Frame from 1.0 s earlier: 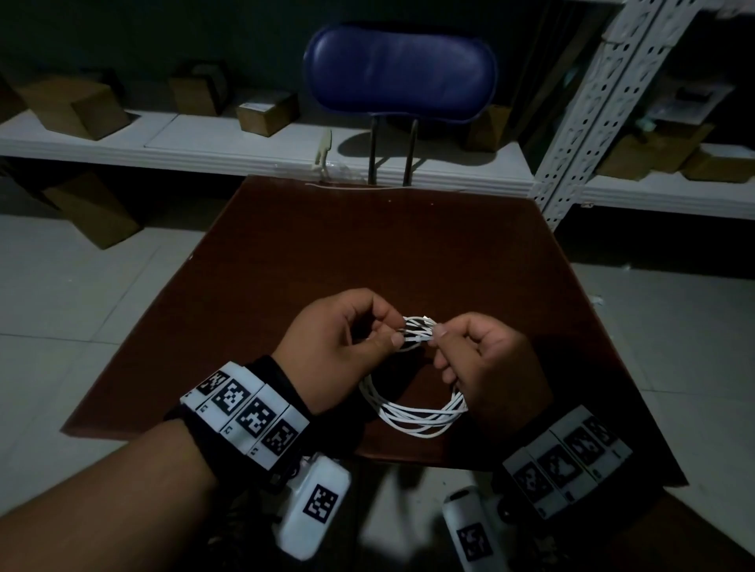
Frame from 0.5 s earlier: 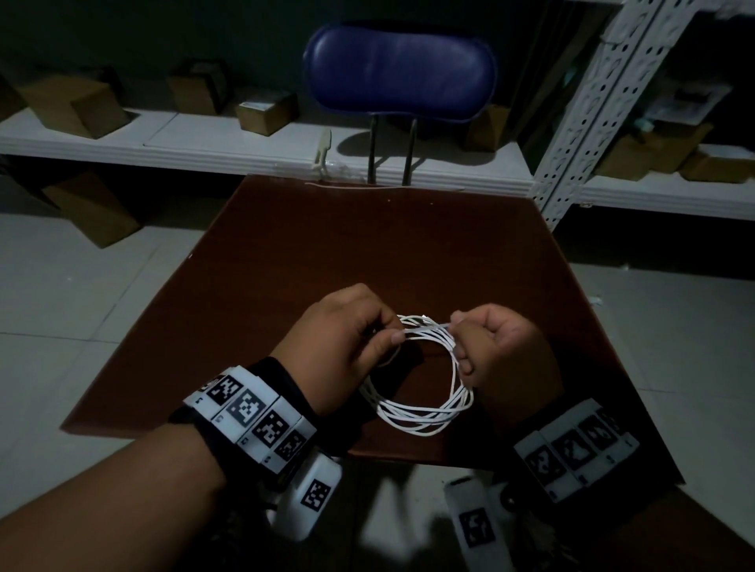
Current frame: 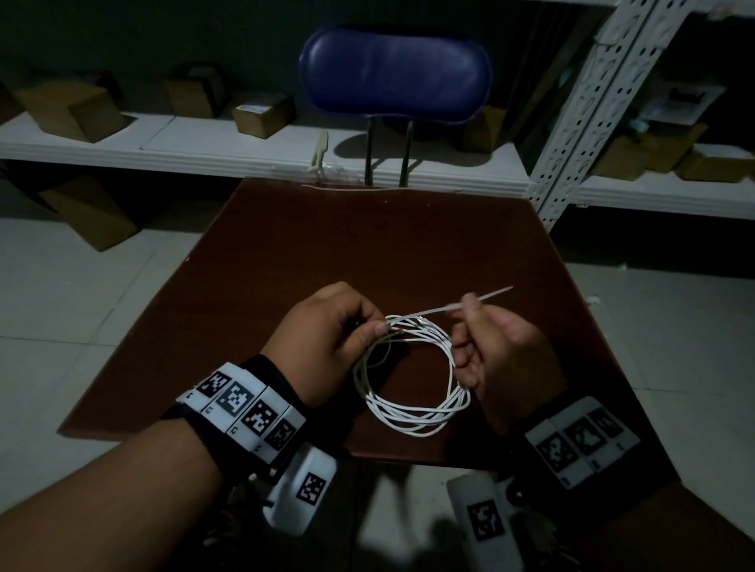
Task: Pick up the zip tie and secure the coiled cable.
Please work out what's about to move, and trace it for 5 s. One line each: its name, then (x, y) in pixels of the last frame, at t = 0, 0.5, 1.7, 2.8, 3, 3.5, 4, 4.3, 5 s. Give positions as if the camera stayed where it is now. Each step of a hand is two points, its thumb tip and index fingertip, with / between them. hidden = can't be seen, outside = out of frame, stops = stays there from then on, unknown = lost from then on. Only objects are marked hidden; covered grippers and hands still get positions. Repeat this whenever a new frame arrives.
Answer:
coiled white cable: (412, 375) (413, 377) (415, 375) (418, 372) (417, 371) (414, 369) (409, 365) (412, 367) (381, 352)
long white zip tie: (427, 311) (434, 343) (461, 328) (501, 315) (511, 314) (522, 313) (487, 297) (497, 299) (243, 203)
left hand: (382, 325)/(378, 330) (404, 352)/(399, 352) (398, 350)/(392, 352) (380, 350)/(379, 352) (375, 350)/(375, 350) (372, 352)/(368, 354) (356, 346)/(359, 345) (377, 347)/(367, 343) (307, 287)/(321, 318)
right hand: (467, 293)/(451, 318) (432, 339)/(431, 352) (460, 326)/(457, 342) (464, 314)/(450, 330) (474, 311)/(461, 327) (489, 307)/(479, 322) (476, 288)/(457, 296) (455, 299)/(431, 295) (417, 348)/(409, 350)

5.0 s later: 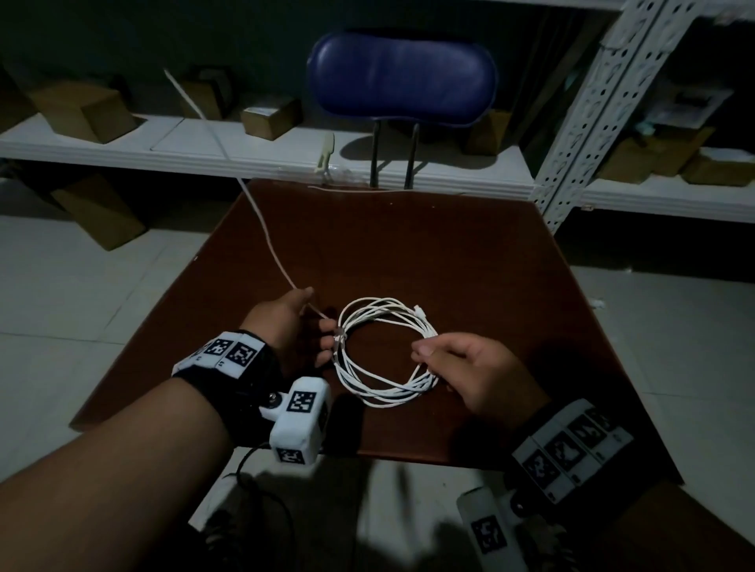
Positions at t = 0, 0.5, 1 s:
long white zip tie: (252, 204) (224, 239) (283, 214)
left hand: (313, 286)/(327, 317) (287, 292)/(296, 319) (311, 289)/(319, 319)

